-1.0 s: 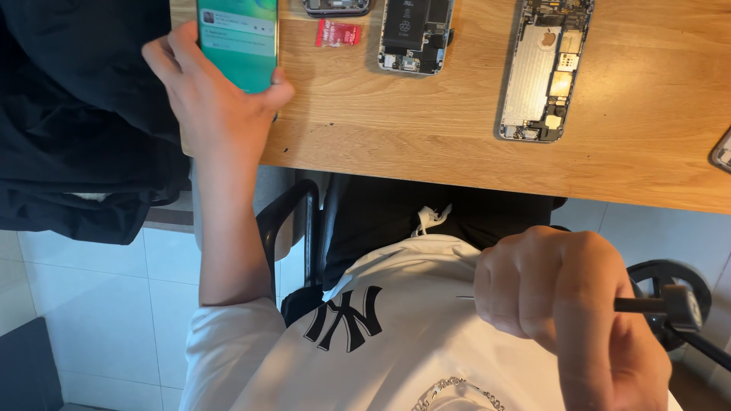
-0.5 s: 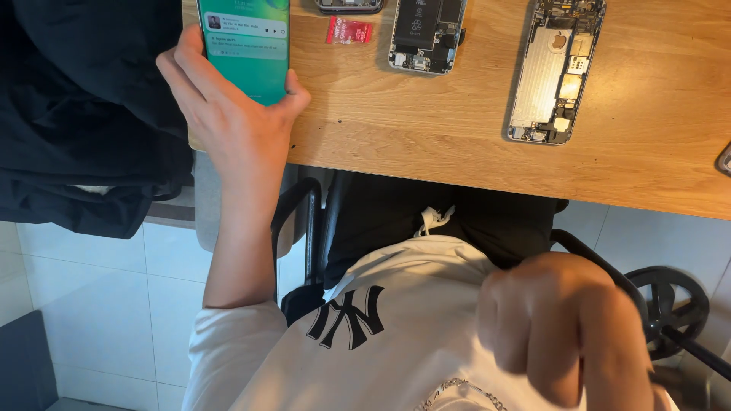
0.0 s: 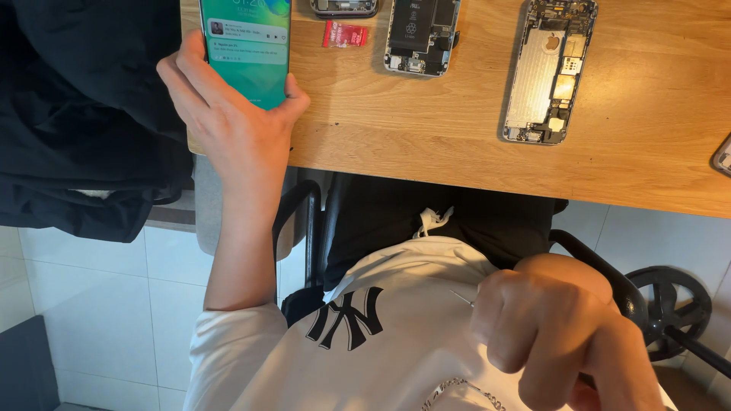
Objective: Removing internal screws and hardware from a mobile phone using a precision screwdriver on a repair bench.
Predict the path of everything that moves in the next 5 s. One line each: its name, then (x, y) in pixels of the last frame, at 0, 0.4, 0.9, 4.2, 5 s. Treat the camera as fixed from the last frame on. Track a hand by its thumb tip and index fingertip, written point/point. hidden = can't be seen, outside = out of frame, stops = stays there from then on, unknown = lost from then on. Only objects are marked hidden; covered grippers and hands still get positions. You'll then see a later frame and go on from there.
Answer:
black precision screwdriver: (548, 337) (550, 352) (577, 367) hidden hidden
opened phone chassis with silver interior and Apple logo: (548, 71) (548, 71) (548, 71) (549, 86) (546, 94)
left hand: (286, 82)/(206, 43) (288, 83)/(207, 39) (291, 78)/(214, 28) (521, 129)/(532, 15) (517, 141)/(526, 8)
right hand: (561, 386)/(617, 363) (558, 378)/(600, 354) (581, 396)/outside unknown

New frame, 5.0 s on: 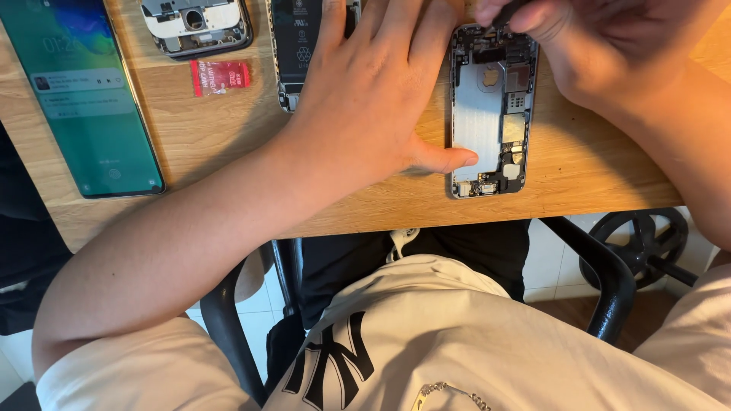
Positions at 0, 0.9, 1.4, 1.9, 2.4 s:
black precision screwdriver: hidden hidden (531, 14) (543, 11) (559, 8)
left hand: (468, 159)/outside (469, 157)/outside (471, 157)/outside (468, 164)/(441, 17) (468, 162)/(443, 12)

